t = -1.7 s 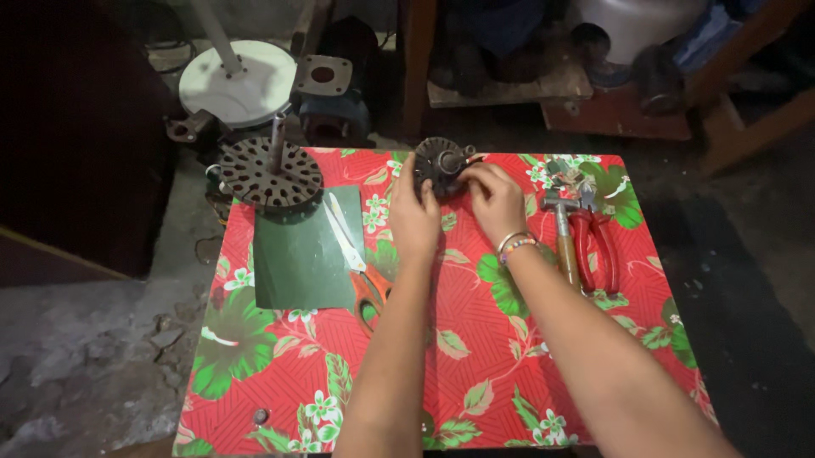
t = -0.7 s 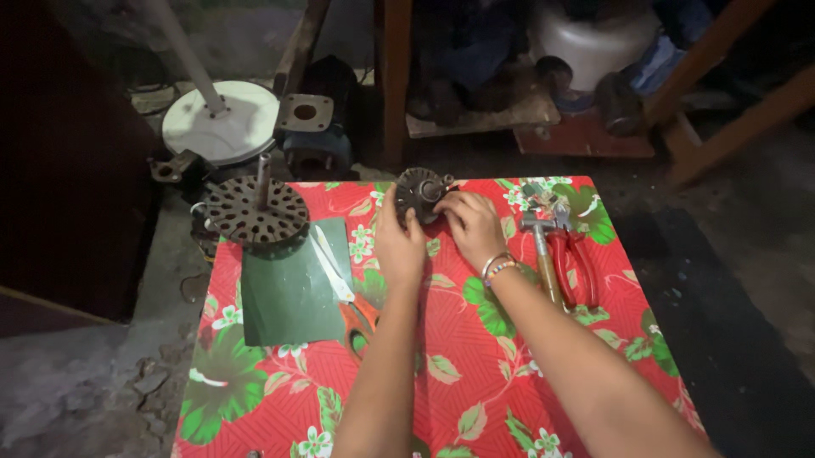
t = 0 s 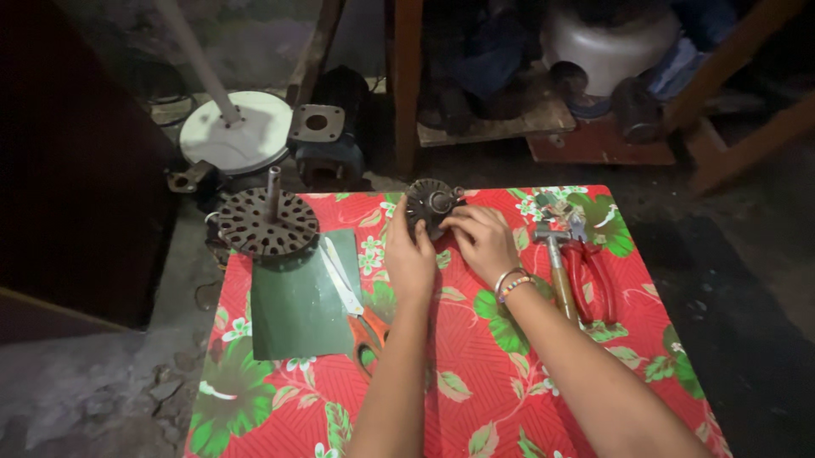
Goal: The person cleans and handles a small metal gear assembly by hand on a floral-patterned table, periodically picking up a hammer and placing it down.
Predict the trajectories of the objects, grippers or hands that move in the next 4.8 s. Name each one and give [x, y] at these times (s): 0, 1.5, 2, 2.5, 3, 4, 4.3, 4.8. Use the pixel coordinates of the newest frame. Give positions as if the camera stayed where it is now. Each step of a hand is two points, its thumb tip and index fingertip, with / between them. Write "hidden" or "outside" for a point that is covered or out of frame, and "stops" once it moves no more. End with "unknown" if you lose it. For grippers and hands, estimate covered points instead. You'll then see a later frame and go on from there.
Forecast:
right hand: [454, 228]/[449, 224] [462, 232]/[452, 227] [462, 229]/[455, 224] [461, 228]/[453, 223] [462, 229]/[453, 223] [465, 222]/[458, 219] [468, 220]/[462, 214] [460, 226]/[454, 223]

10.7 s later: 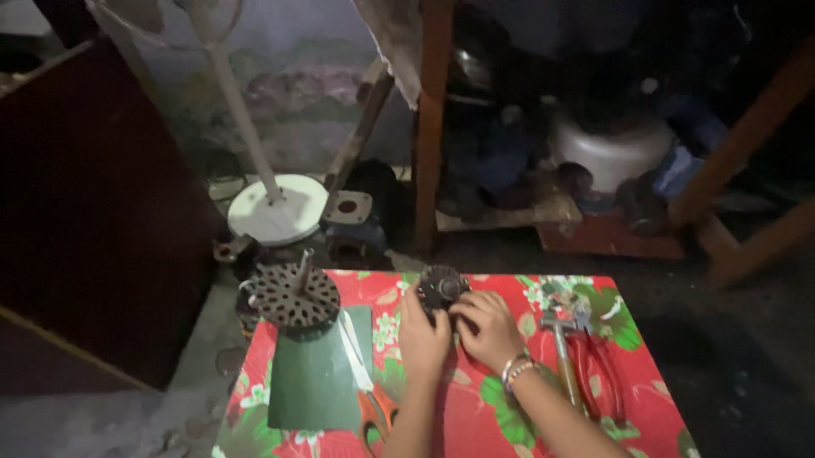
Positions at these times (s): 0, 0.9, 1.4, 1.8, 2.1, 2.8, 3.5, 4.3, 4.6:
right hand: [460, 320]/[457, 310] [472, 312]/[465, 309] [472, 308]/[464, 305] [471, 305]/[463, 303] [470, 304]/[465, 298] [468, 310]/[461, 302] [471, 310]/[463, 305] [473, 306]/[468, 300] [476, 304]/[470, 299]

